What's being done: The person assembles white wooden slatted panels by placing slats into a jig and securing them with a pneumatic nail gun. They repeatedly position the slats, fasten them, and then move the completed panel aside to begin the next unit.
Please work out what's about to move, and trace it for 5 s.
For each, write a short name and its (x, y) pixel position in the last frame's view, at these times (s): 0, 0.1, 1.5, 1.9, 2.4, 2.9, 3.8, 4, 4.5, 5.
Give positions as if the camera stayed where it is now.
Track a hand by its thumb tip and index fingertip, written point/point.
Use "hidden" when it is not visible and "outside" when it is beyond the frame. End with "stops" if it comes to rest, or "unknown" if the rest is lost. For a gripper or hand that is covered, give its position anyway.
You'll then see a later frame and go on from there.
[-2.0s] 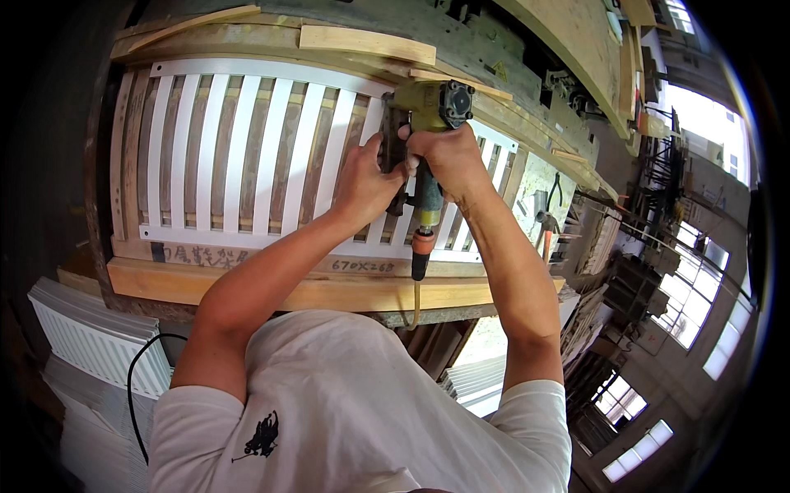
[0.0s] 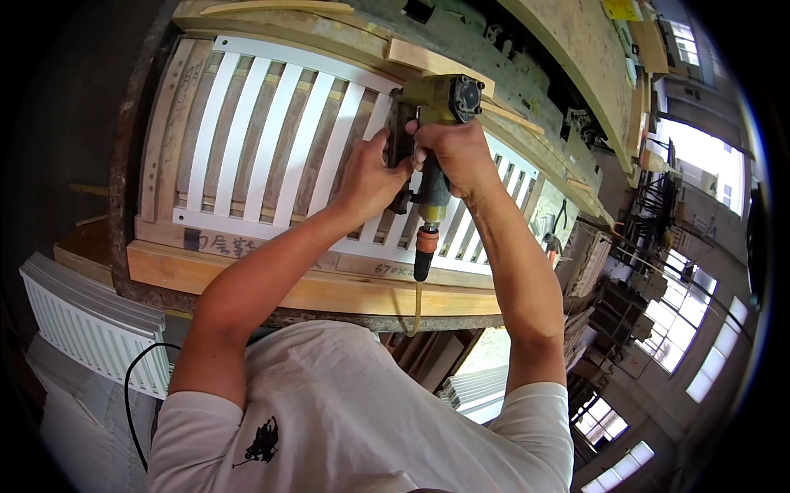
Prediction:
green pneumatic nail gun: (427, 131) (427, 130) (379, 102) (375, 101) (346, 86) (339, 86) (306, 66) (282, 58) (280, 55) (372, 123)
left hand: (411, 160)/(409, 143) (410, 160)/(408, 144) (367, 138)/(360, 122) (366, 138)/(358, 120) (343, 125)/(333, 112) (339, 122)/(328, 108) (308, 106)/(297, 92) (297, 89)/(281, 89) (291, 96)/(281, 80) (355, 152)/(341, 123)
right hand: (415, 130)/(415, 132) (414, 129)/(416, 133) (361, 110)/(356, 101) (350, 100)/(356, 106) (321, 87)/(329, 100) (315, 90)/(318, 93) (275, 76)/(280, 77) (257, 69)/(260, 69) (241, 68)/(251, 69) (364, 97)/(361, 84)

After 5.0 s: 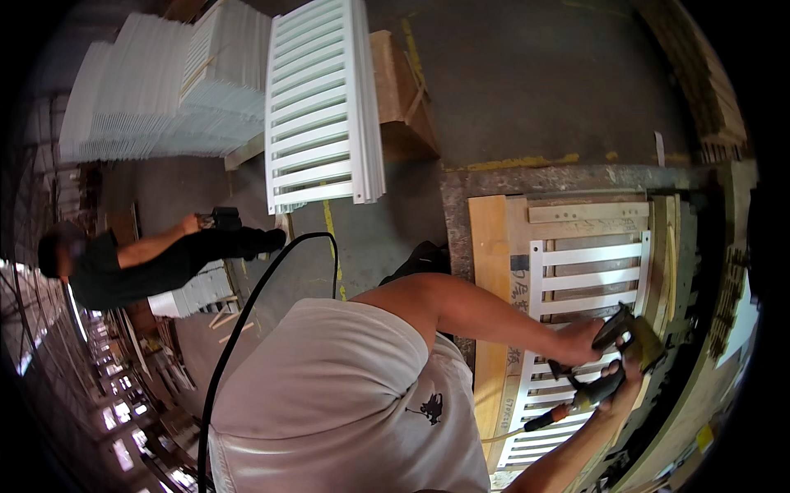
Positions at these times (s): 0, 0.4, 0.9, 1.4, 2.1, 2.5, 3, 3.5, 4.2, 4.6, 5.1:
green pneumatic nail gun: (615, 359) (594, 403) (575, 406) (552, 436) (461, 487) (450, 484) (464, 487) (510, 483) (529, 478) (536, 475) (527, 487)
strip of nails: hidden hidden hidden hidden outside (540, 461) (535, 478) outside (547, 488) hidden hidden
left hand: (597, 358)/(607, 336) (562, 411)/(600, 359) (519, 418)/(572, 394) (518, 434)/(568, 408) (488, 484)/(500, 484) (545, 449)/(552, 446) (534, 466)/(538, 467) outside (540, 478)/(553, 475) outside (504, 482)/(542, 481)
right hand: (631, 351)/(632, 337) (604, 400)/(605, 384) (576, 410)/(586, 391) (549, 444)/(560, 427) outside/(465, 492) (438, 492)/(453, 488) outside/(470, 491) (503, 492)/(513, 488) (528, 491)/(546, 482) (532, 488)/(550, 478) (520, 490)/(536, 477)

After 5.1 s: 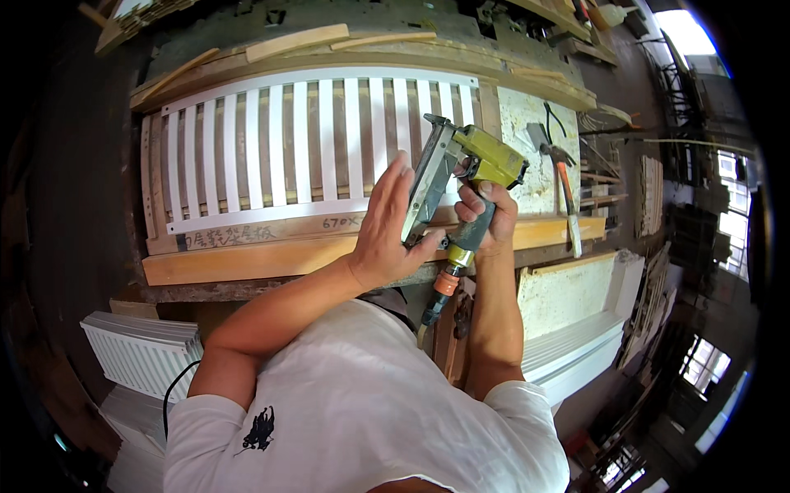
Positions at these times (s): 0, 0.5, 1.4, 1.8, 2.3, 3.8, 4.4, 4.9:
green pneumatic nail gun: (467, 180) (520, 234) (502, 223) (485, 222) (474, 224) (416, 225) (391, 225) (366, 226)
left hand: (436, 229)/(414, 168) (500, 251)/(493, 224) (490, 242)/(483, 215) (473, 242)/(466, 224) (463, 244)/(455, 218) (409, 251)/(395, 219) (384, 250)/(372, 224) (360, 254)/(350, 228)
right hand: (488, 185)/(469, 161) (516, 234)/(511, 224) (496, 226)/(491, 216) (480, 227)/(476, 220) (467, 229)/(463, 221) (405, 233)/(402, 223) (377, 233)/(374, 225) (351, 236)/(348, 227)

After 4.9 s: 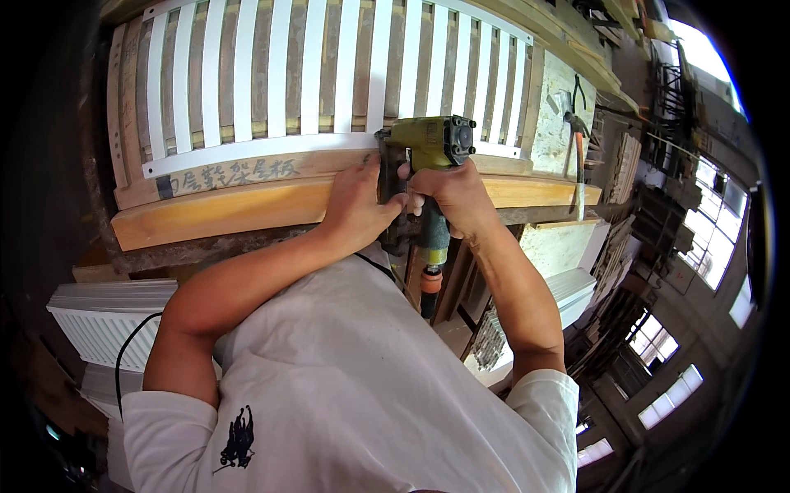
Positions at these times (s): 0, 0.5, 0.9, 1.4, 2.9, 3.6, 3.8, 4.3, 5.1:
green pneumatic nail gun: (422, 169) (392, 168) (362, 167) (335, 163) (260, 159) (250, 159) (227, 155) (221, 157) (187, 157)
left hand: (406, 198)/(392, 167) (378, 201)/(362, 165) (351, 201)/(334, 167) (327, 201)/(306, 168) (273, 198)/(243, 168) (268, 196)/(236, 168) (249, 192)/(215, 166) (246, 194)/(211, 167) (223, 187)/(184, 166)
right hand: (413, 180)/(408, 169) (379, 179)/(375, 168) (347, 182)/(341, 170) (317, 181)/(314, 173) (243, 184)/(238, 170) (230, 187)/(230, 178) (209, 186)/(209, 175) (202, 187)/(204, 178) (169, 188)/(169, 183)

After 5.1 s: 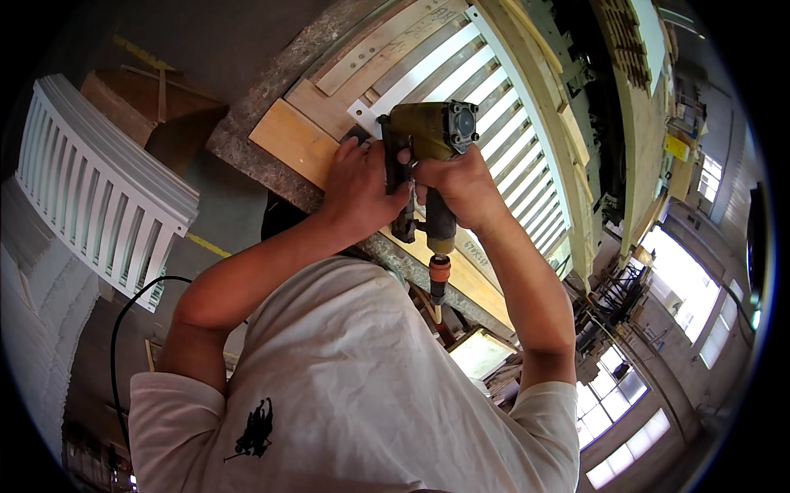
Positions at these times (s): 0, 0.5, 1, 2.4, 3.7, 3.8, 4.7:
green pneumatic nail gun: (427, 157) (425, 151) (496, 214) hidden hidden hidden (534, 289)
white slatted panel: (488, 138) (488, 138) (488, 138) (509, 184) (90, 186) (80, 201) (66, 152)
left hand: (405, 191)/(389, 144) (404, 189)/(387, 146) (380, 172)/(378, 129) (558, 167)/(574, 146) (142, 283)/(137, 277) (125, 283)/(122, 277) (386, 178)/(404, 144)
right hand: (417, 169)/(410, 161) (412, 164)/(412, 164) (470, 210)/(475, 185) (581, 255)/(600, 253) (219, 191)/(234, 180) (180, 192)/(197, 181) (412, 321)/(429, 259)

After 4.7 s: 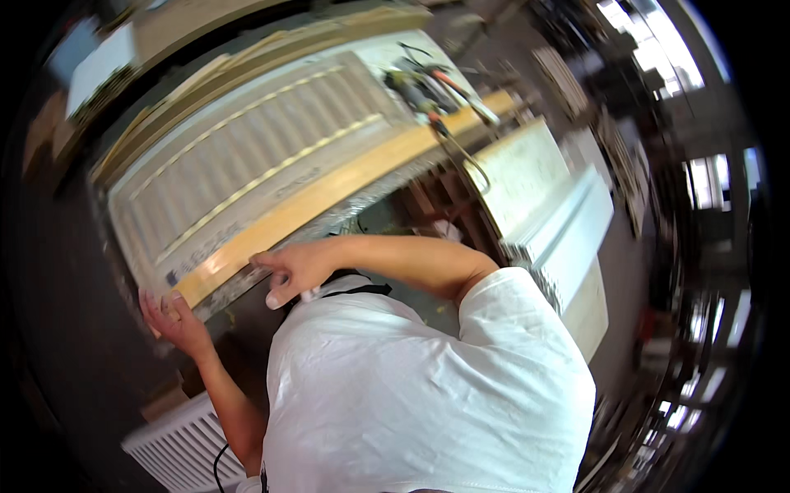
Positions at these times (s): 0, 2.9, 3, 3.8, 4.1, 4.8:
long white rail: hidden (290, 37) (276, 47) (187, 96) (180, 94) (180, 94)
long white rail: hidden (430, 57) (432, 59) (391, 58) (273, 116) (261, 214)
left hand: (172, 295)/(148, 287) (258, 110)/(252, 103) (242, 115)/(235, 108) (186, 104)/(183, 92) (156, 148)/(138, 143) (255, 225)/(246, 219)
right hand: (273, 306)/(256, 261) (388, 114)/(399, 106) (396, 118)/(407, 110) (387, 143)/(397, 133) (352, 139)/(347, 123) (277, 152)/(262, 140)

